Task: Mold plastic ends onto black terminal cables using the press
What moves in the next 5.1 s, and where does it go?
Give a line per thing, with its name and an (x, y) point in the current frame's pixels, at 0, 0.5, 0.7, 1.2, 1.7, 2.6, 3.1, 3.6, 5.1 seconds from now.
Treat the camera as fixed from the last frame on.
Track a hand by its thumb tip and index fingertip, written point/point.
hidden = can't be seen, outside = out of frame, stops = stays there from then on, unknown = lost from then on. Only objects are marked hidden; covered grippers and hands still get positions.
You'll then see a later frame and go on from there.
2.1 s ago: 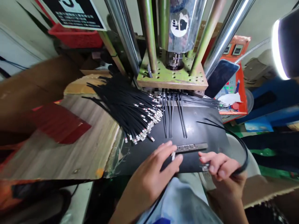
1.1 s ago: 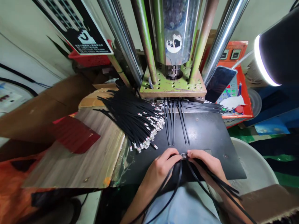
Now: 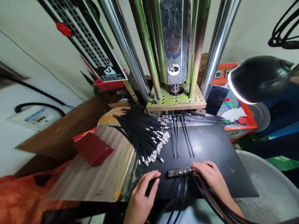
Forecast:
slotted metal jig bar: hidden (177, 105) (177, 105) (177, 105) (177, 105) (177, 105) hidden hidden (196, 148)
bunch of black terminal cables: (181, 137) (181, 137) (181, 137) (181, 137) (181, 137) (181, 137) (181, 137) (187, 137) (191, 119)
bunch of black terminal cables: (196, 196) (195, 196) (201, 191) (193, 186) (197, 183) (196, 186) stops
left hand: (156, 182)/(158, 174) (138, 173)/(142, 167) (161, 145)/(164, 144) (175, 103)/(173, 101) (183, 105)/(182, 105) (213, 126)/(209, 122) unknown
right hand: (196, 171)/(190, 169) (195, 174)/(190, 174) (199, 169)/(194, 169) (197, 167)/(192, 169) (203, 167)/(199, 167) (253, 189)/(248, 181) (233, 186)/(230, 180) (224, 162)/(215, 161) (194, 141)/(191, 130)

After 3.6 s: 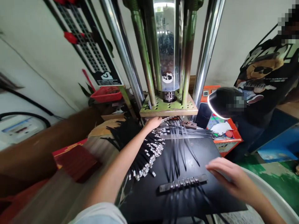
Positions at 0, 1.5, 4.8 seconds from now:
slotted metal jig bar: hidden (186, 160) (172, 187)
bunch of black terminal cables: (180, 149) (185, 132) hidden
left hand: (164, 118)/(161, 119) (174, 162)/(174, 158) (158, 146)/(158, 133)
right hand: (212, 172)/(205, 172) (187, 153)/(184, 143) (196, 143)/(188, 143)

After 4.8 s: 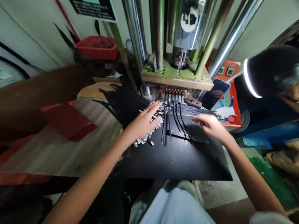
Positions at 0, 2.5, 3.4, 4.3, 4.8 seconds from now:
slotted metal jig bar: (188, 137) (188, 137) (188, 137) (188, 137) (184, 153)
bunch of black terminal cables: hidden (116, 127) (170, 140) (230, 137) (206, 184)
left hand: (158, 117)/(159, 104) (125, 139)/(130, 142) (170, 165)/(174, 165) (168, 201)/(178, 192) (181, 159)/(188, 154)

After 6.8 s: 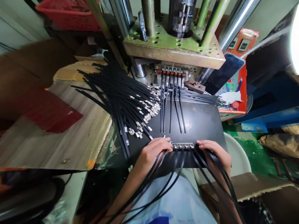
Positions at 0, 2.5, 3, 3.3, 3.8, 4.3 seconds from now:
slotted metal jig bar: (171, 73) (171, 73) (171, 73) (168, 76) (159, 82) (158, 87)
bunch of black terminal cables: (172, 107) (172, 107) (172, 107) (172, 107) (184, 93) (185, 94)
bunch of black terminal cables: (199, 174) (182, 160) stops
left hand: (168, 150)/(172, 152) (177, 74)/(176, 71) unknown
right hand: (203, 149)/(200, 149) (214, 148)/(208, 144) (212, 146)/(206, 144) (213, 147)/(208, 145) (186, 115)/(186, 101) (187, 102)/(183, 95)

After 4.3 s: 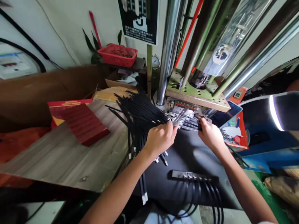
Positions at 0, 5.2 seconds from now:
slotted metal jig bar: (179, 117) (200, 170)
left hand: (175, 127)/(169, 131) (125, 189)/(126, 177)

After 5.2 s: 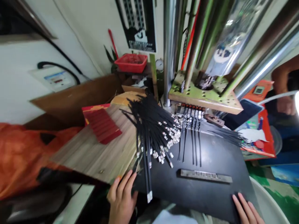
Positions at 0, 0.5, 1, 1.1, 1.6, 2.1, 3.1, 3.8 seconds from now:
bunch of black terminal cables: hidden (147, 157) (148, 149) (148, 148) (148, 143) (170, 175) outside (221, 213)
left hand: (135, 186)/(135, 175) (135, 190)/(136, 177) (154, 162)/(144, 167) (153, 158)/(148, 162) (152, 161)/(147, 163) (178, 188)/(176, 188) (191, 180)/(200, 182) (194, 172)/(195, 173)

